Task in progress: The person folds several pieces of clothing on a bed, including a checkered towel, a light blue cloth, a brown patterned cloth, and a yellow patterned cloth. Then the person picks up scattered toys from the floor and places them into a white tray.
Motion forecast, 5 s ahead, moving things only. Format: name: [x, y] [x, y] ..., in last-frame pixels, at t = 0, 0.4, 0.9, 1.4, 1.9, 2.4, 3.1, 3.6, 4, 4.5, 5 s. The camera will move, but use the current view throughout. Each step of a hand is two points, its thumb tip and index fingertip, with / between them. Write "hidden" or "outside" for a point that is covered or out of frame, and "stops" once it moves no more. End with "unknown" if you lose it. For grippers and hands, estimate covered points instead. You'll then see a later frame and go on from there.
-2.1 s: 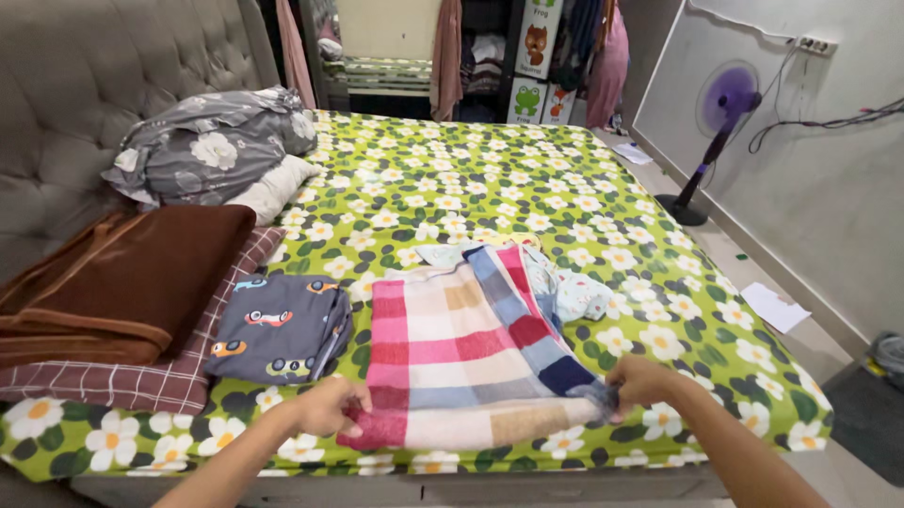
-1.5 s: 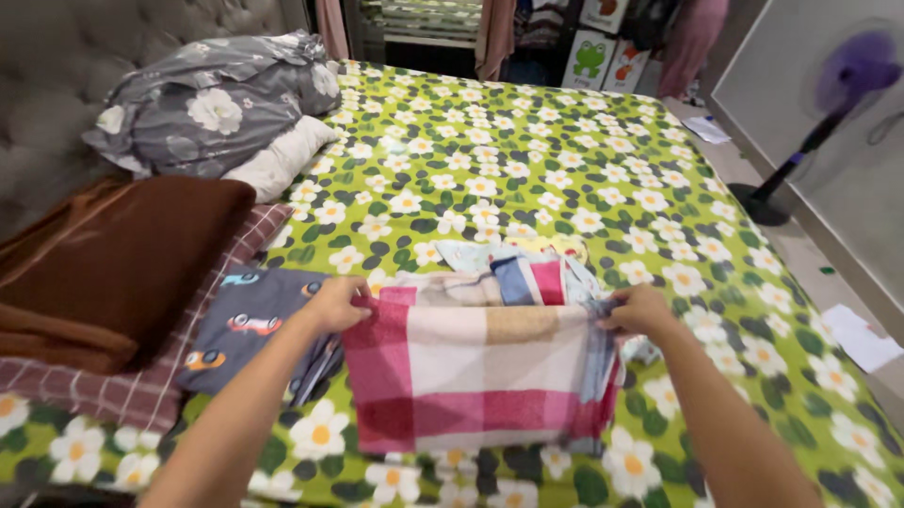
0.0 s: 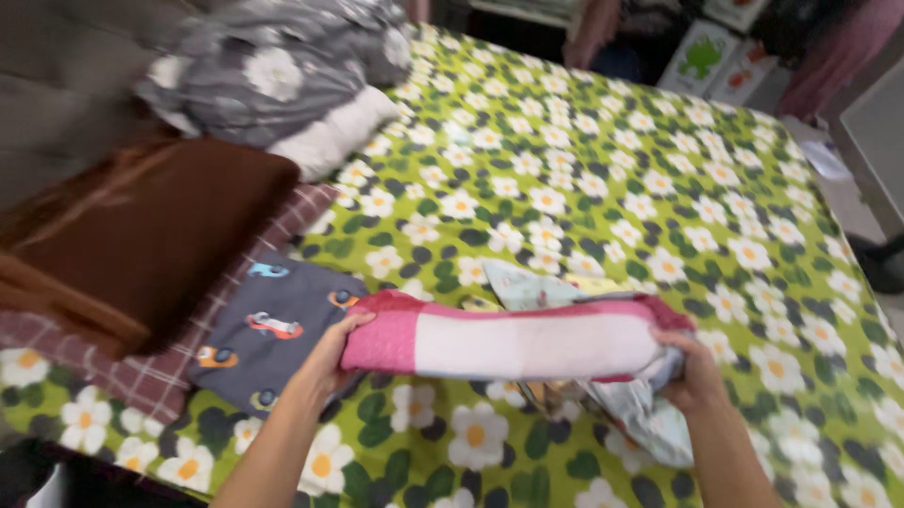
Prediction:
pink checkered towel: [508, 343] [354, 184] [100, 126] [155, 184] stops
light blue printed cloth: [621, 402] [621, 402] [621, 402] [621, 402] [621, 402] [588, 287] [718, 198] [794, 172] outside [700, 294] [781, 207]
left hand: [370, 316]/[383, 317] [174, 188]/[196, 184] outside [87, 210]/[55, 181] [329, 253]/[337, 229] [472, 323]/[484, 296] [538, 292]/[541, 277] [639, 78]/[671, 54] [502, 177]/[522, 169] [414, 316]/[414, 301] [532, 213]/[527, 172]
right hand: [658, 334]/[649, 324] [493, 107]/[486, 100] [246, 14]/[227, 17] [372, 225]/[384, 233] [530, 330]/[547, 333] [637, 390]/[662, 377] [724, 338]/[718, 335] outside [842, 375]/[851, 349] outside [822, 420]/[873, 438]

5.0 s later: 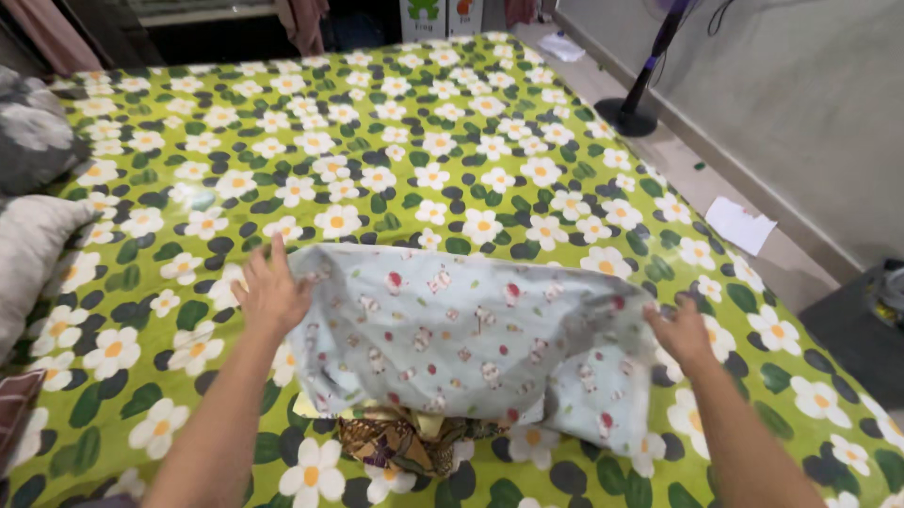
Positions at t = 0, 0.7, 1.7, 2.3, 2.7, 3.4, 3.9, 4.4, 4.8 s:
light blue printed cloth: [473, 339] [459, 362] [455, 400] outside outside outside outside [334, 494] [315, 448]
left hand: [310, 281]/[274, 242] [319, 405]/[319, 407] [183, 471]/[192, 472] outside outside outside outside outside [100, 494]/[135, 488]
right hand: [647, 310]/[680, 298] [626, 433]/[621, 436] [724, 396]/[706, 394] outside outside/[477, 505] outside outside [450, 483]/[444, 469] [450, 379]/[436, 392]

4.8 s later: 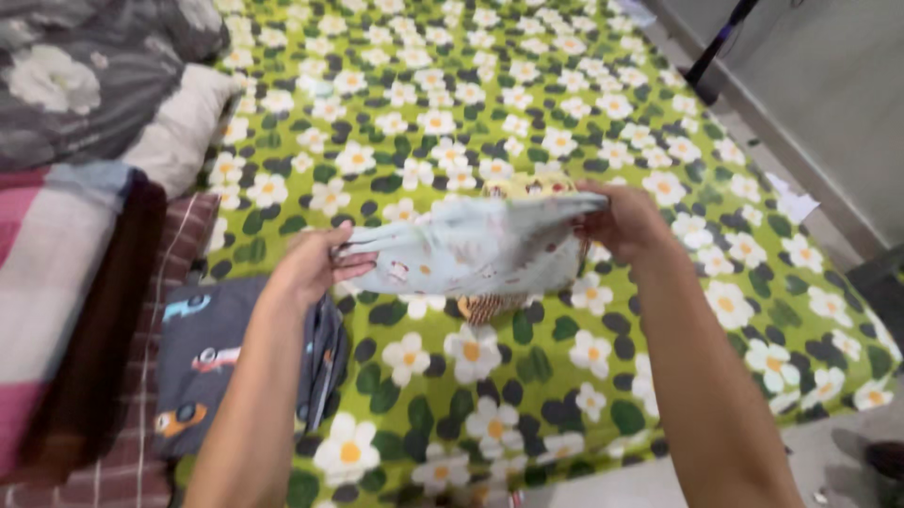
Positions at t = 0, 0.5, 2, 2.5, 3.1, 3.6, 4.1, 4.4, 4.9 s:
light blue printed cloth: [466, 247] [451, 220] [401, 325] [241, 283] [230, 308] stops
brown batik patterned cloth: [487, 305] [487, 305] [487, 305] [487, 305] [487, 305] [502, 278] [531, 207] [568, 87] [630, 81]
yellow cartoon-print cloth: [525, 188] [525, 188] [525, 188] [525, 188] [525, 188] [525, 188] [517, 169] [511, 65] [636, 84]
left hand: [343, 234]/[355, 242] [332, 271]/[325, 273] [390, 362]/[383, 355] [216, 347]/[197, 321] [291, 342]/[285, 330] [449, 311]/[441, 293] [488, 235]/[480, 239] [496, 121]/[498, 117] [529, 39]/[523, 40]
right hand: [587, 195]/[573, 206] [576, 257]/[560, 257] [422, 350]/[426, 337] [271, 325]/[293, 289] [456, 265]/[472, 249] [539, 276]/[557, 268] [515, 222]/[536, 190] [545, 125]/[562, 97] [527, 76]/[515, 54]

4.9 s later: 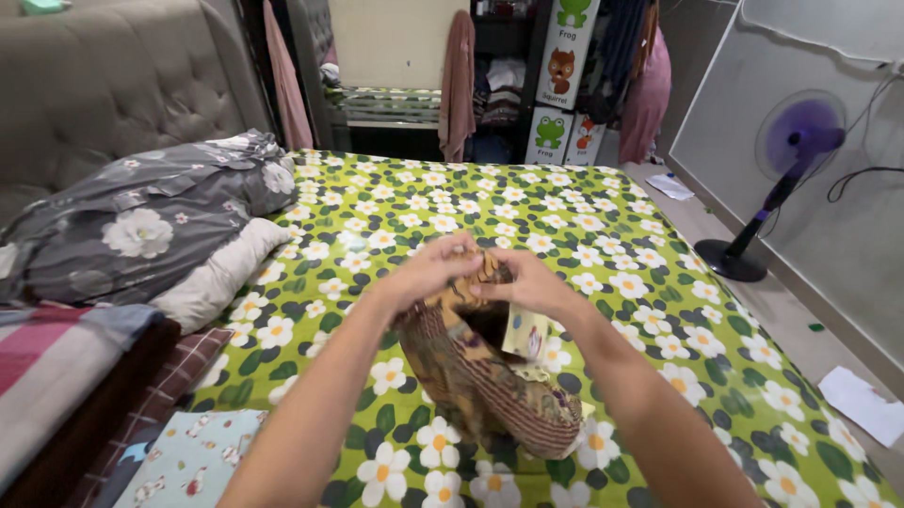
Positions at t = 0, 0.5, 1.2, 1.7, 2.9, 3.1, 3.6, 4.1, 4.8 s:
brown batik patterned cloth: [473, 360] [336, 371] [355, 352] [397, 416] [477, 272] [468, 315] [460, 417] [473, 394] [463, 397]
yellow cartoon-print cloth: [525, 336] [486, 392] [652, 401] [532, 396] stops
left hand: [479, 262]/[477, 261] [345, 164]/[329, 168] [199, 214]/[187, 216] [405, 253]/[402, 248] [211, 201]/[208, 201] [236, 302]/[236, 298] [261, 467]/[252, 461] [327, 363]/[307, 326] [280, 436]/[260, 439]
right hand: [471, 294]/[468, 272] [532, 328]/[530, 321] [773, 375]/[807, 366] [530, 362]/[541, 327] [764, 239]/[756, 233] [737, 333]/[728, 327] [700, 470]/[692, 459] [638, 360]/[649, 339] [647, 414]/[663, 410]

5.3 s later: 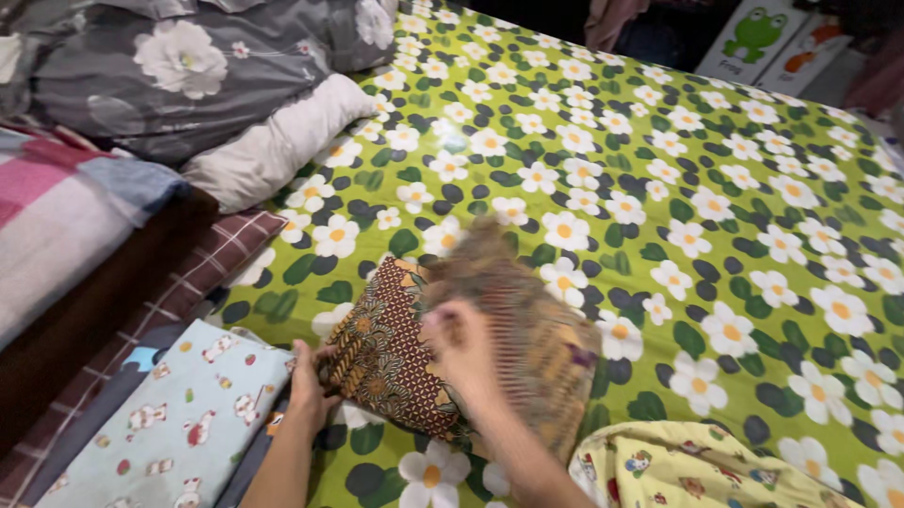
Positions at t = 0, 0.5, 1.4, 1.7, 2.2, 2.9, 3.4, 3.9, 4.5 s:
brown batik patterned cloth: [466, 346] [450, 355] [454, 400] [447, 400] [287, 345] [159, 442] stops
yellow cartoon-print cloth: [692, 468] [692, 468] [692, 468] [692, 468] [692, 468] [692, 468] outside outside [746, 324]
left hand: [301, 340]/[336, 347] [340, 363]/[324, 362] [365, 419]/[381, 436] [394, 428]/[394, 427] [165, 387]/[177, 373] [197, 481]/[201, 465] outside outside/[574, 497] [561, 182]/[574, 172]
right hand: [448, 322]/[458, 317] [523, 411]/[546, 402] [442, 395]/[476, 366] [468, 431]/[496, 420] [282, 397]/[308, 360] outside outside outside outside

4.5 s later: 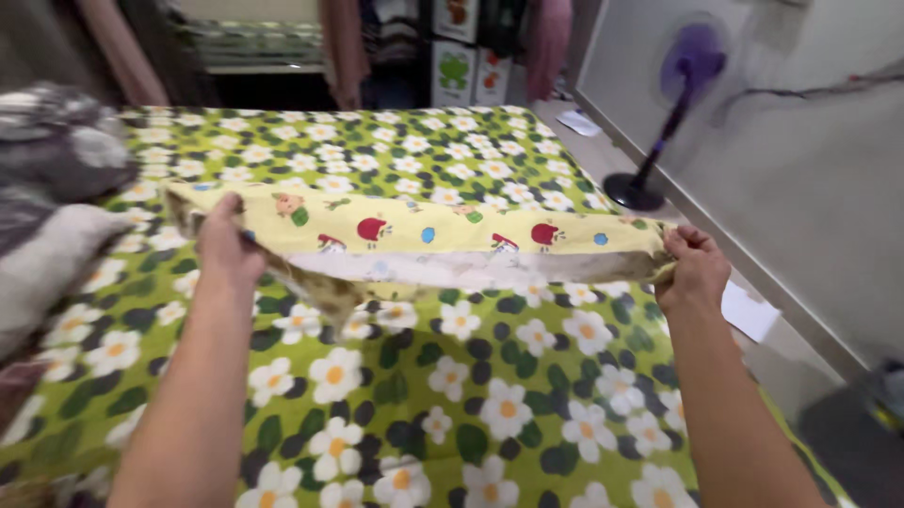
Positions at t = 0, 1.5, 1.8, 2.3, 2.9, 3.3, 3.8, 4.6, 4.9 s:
yellow cartoon-print cloth: [438, 243] [393, 379] [391, 380] [376, 300] [403, 425] [406, 424] [311, 439] [313, 449] [268, 449]
left hand: [238, 201]/[253, 192] [244, 464]/[207, 450] [228, 469]/[193, 483] [149, 319]/[143, 315] outside outside [200, 496]/[232, 502] outside/[274, 504] outside
right hand: [672, 240]/[682, 236] [544, 393]/[566, 397] [547, 403]/[557, 411] [579, 268]/[577, 269] [563, 389]/[567, 387] [553, 377]/[570, 372] outside/[249, 483] [397, 464]/[418, 436] [316, 435]/[327, 388]

